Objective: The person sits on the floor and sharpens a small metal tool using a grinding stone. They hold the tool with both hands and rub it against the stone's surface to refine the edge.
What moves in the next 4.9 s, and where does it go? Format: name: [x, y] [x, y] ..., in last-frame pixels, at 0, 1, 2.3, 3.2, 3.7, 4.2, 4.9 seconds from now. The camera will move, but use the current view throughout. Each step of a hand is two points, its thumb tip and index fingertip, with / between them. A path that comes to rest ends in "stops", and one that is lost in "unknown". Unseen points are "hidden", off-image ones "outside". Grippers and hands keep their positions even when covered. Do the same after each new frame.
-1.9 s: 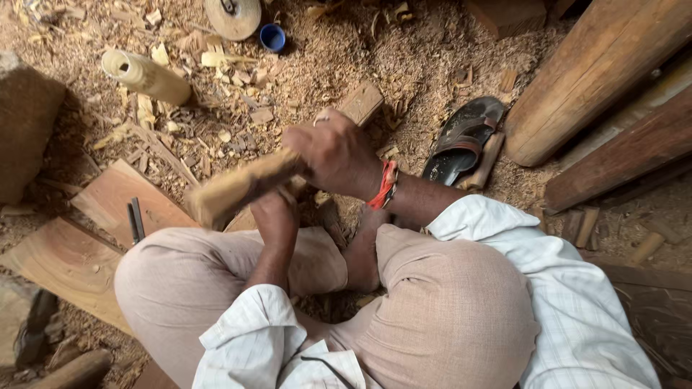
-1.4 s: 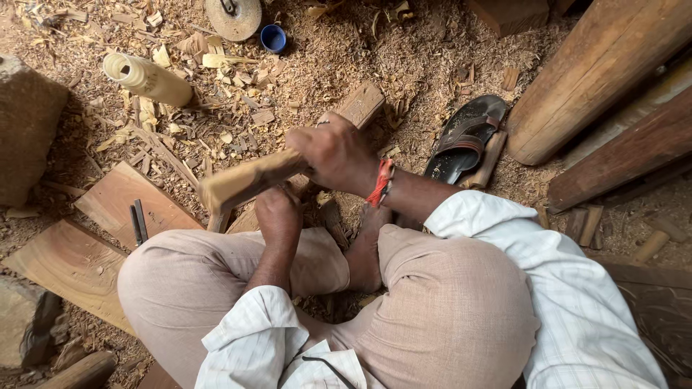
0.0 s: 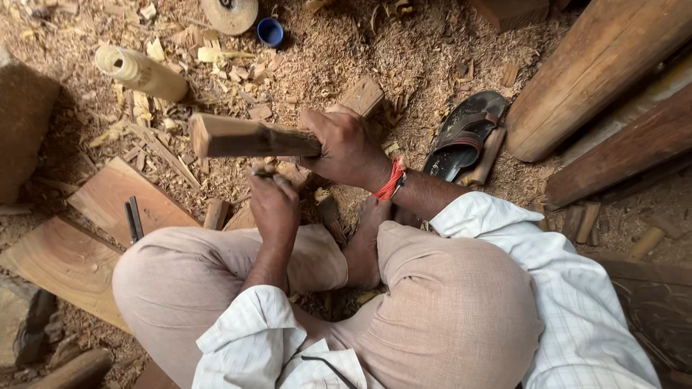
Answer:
wooden mallet stick: [270, 140] [276, 167] hidden [420, 212] [409, 194] [414, 181] [414, 181]
small flat metal chisel: [263, 174] hidden [214, 187] [229, 197] [225, 199] [241, 178] [341, 132]
long weathered wooden block: [302, 170] [302, 170] [302, 170] [302, 170] [302, 170] [302, 170] [332, 164]
left hand: [276, 178]/[262, 169] [294, 183]/[287, 192] [215, 187]/[203, 172] [232, 196]/[224, 182] [227, 199]/[222, 184] [260, 186]/[261, 190] [356, 161]/[332, 124]
right hand: [290, 153]/[309, 134] [294, 166]/[321, 158] [447, 242]/[443, 237] [380, 235]/[380, 228] [400, 204]/[398, 198] [422, 190]/[419, 186] [430, 13]/outside

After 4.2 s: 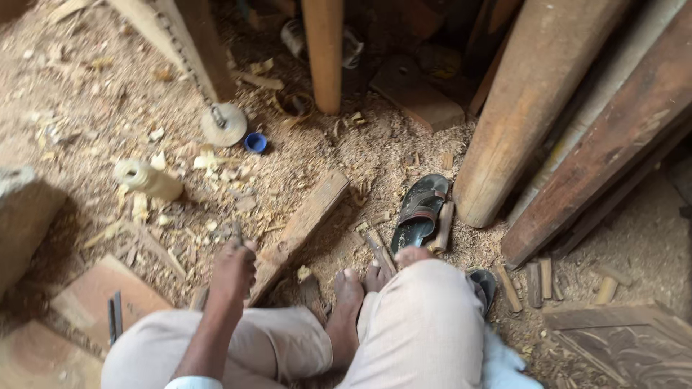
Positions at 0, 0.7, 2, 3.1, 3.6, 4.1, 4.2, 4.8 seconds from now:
small flat metal chisel: [237, 238] [322, 199] [261, 220] [291, 228] [335, 218] [338, 199] [336, 197] [338, 206]
round gray grinding stone: hidden hidden [397, 203] [315, 200] stops
long weathered wooden block: [295, 236] [314, 228] [301, 206] [277, 214] stops
left hand: [253, 244]/[254, 248] [335, 221]/[314, 193] [276, 241]/[266, 231] [277, 218]/[297, 218] [331, 233]/[333, 218] [329, 239]/[326, 234] [331, 239]/[327, 231] [335, 243]/[328, 201]
right hand: [393, 245]/[391, 242] [387, 111]/[396, 81] [419, 193]/[410, 191] [324, 212]/[321, 212] [338, 213]/[328, 223] [341, 202]/[338, 193] [343, 206]/[336, 196] [343, 206]/[333, 196]

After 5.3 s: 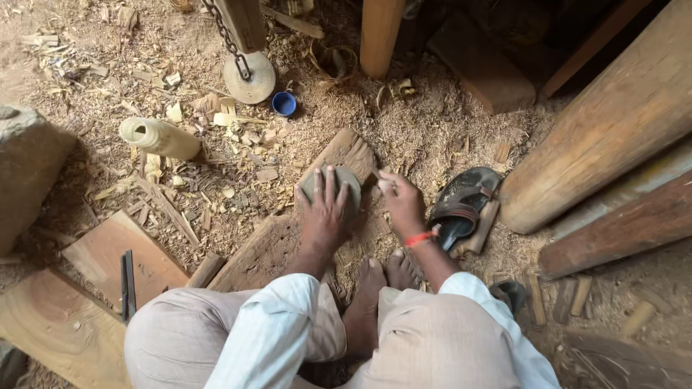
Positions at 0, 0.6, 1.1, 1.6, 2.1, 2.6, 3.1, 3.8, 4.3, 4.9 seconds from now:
small flat metal chisel: [381, 176] [375, 202] [351, 219] [349, 220] [350, 215] [350, 207] [350, 207] [354, 220] [350, 223] [348, 200]
round gray grinding stone: [331, 193] [317, 197] [317, 206] stops
left hand: [347, 228]/[341, 184] [305, 198]/[295, 207] [340, 255]/[335, 242] [340, 260]/[339, 223] [357, 260]/[340, 230] [354, 249]/[342, 204] [352, 258]/[346, 213] [354, 274]/[354, 230] [360, 270]/[346, 234] [358, 246]/[351, 214]
right hand: [383, 186]/[382, 174] [378, 211]/[374, 200] [354, 229]/[346, 217] [359, 227]/[340, 216] [358, 221]/[346, 208] [361, 216]/[347, 201] [363, 222]/[350, 209] [363, 234]/[348, 218] [362, 230]/[348, 218] [356, 216]/[347, 204]

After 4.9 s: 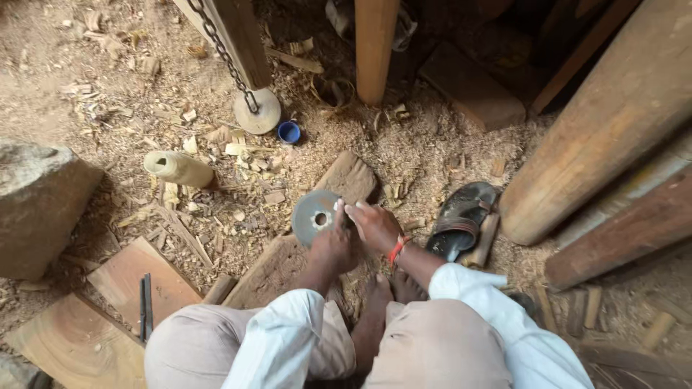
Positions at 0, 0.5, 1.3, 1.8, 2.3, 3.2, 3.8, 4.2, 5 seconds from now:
small flat metal chisel: [350, 210] [350, 208] [354, 210] [353, 208] [383, 222] [365, 249] [357, 231] [355, 234] [353, 238]
left hand: [360, 254]/[353, 223] [355, 255]/[353, 226] [360, 241]/[359, 213] [349, 240]/[354, 215] [372, 239]/[365, 220] [350, 243]/[348, 231] [330, 249]/[327, 241] [364, 280]/[353, 253] [355, 284]/[345, 226]
right hand: [358, 224]/[350, 213] [355, 221]/[348, 211] [365, 226]/[352, 211] [364, 218]/[355, 208] [389, 221]/[380, 218] [370, 245]/[367, 255] [363, 239]/[358, 230] [366, 241]/[355, 226] [360, 241]/[352, 229]

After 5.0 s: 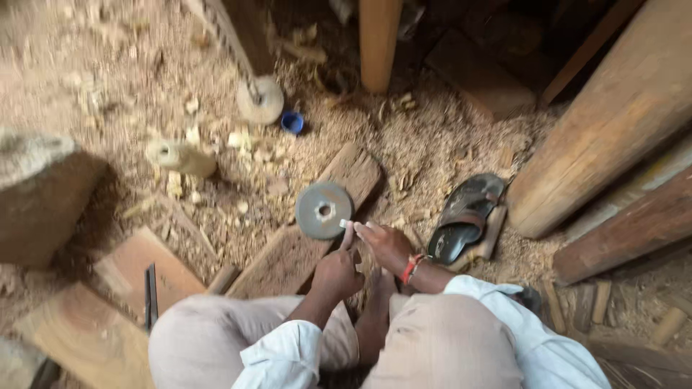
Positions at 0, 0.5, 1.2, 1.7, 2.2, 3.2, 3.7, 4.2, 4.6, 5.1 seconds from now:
small flat metal chisel: [357, 228] [357, 216] [354, 200] [351, 215] [354, 227] [355, 223] [351, 215] [348, 202] [351, 211] [331, 228]
left hand: [358, 275]/[348, 216] [357, 261]/[350, 213] [351, 244]/[343, 202] [355, 254]/[353, 213] [353, 269]/[348, 222] [353, 273]/[352, 237] [354, 263]/[350, 211] [349, 250]/[334, 200] [350, 259]/[349, 222] [339, 284]/[337, 272]
right hand: [363, 232]/[355, 219] [366, 227]/[358, 211] [360, 211]/[354, 198] [361, 221]/[352, 209] [357, 232]/[353, 224] [358, 229]/[356, 222] [357, 223]/[353, 214] [355, 215]/[350, 205] [357, 219]/[352, 208] [341, 242]/[327, 231]

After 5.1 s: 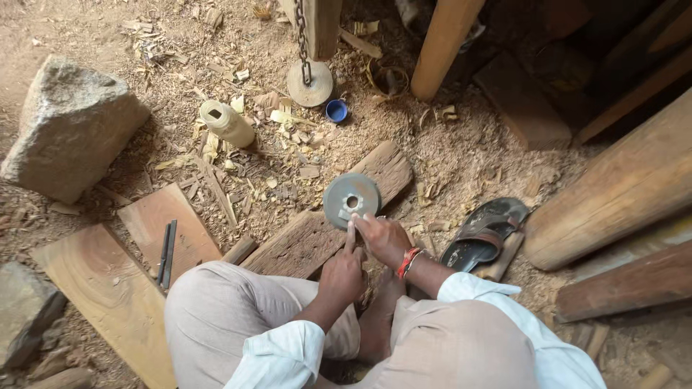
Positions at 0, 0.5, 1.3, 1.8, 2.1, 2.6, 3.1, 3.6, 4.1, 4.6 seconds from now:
small flat metal chisel: [360, 220] [362, 231] [356, 210] [371, 197] [385, 238] [383, 242] [384, 244] [392, 217] [375, 216] [380, 210]
left hand: [358, 277]/[358, 264] [362, 278]/[357, 253] [364, 254]/[351, 234] [358, 234]/[354, 221] [373, 239]/[369, 223] [369, 237]/[368, 227] [368, 236]/[368, 226] [326, 226]/[325, 224] [352, 248]/[356, 233] [368, 238]/[369, 204]
right hand: [367, 236]/[356, 223] [370, 241]/[356, 223] [366, 224]/[353, 214] [376, 201]/[369, 196] [390, 226]/[379, 229] [386, 235]/[376, 237] [386, 237]/[377, 239] [394, 227]/[387, 216] [399, 232]/[377, 214] [399, 227]/[375, 210]

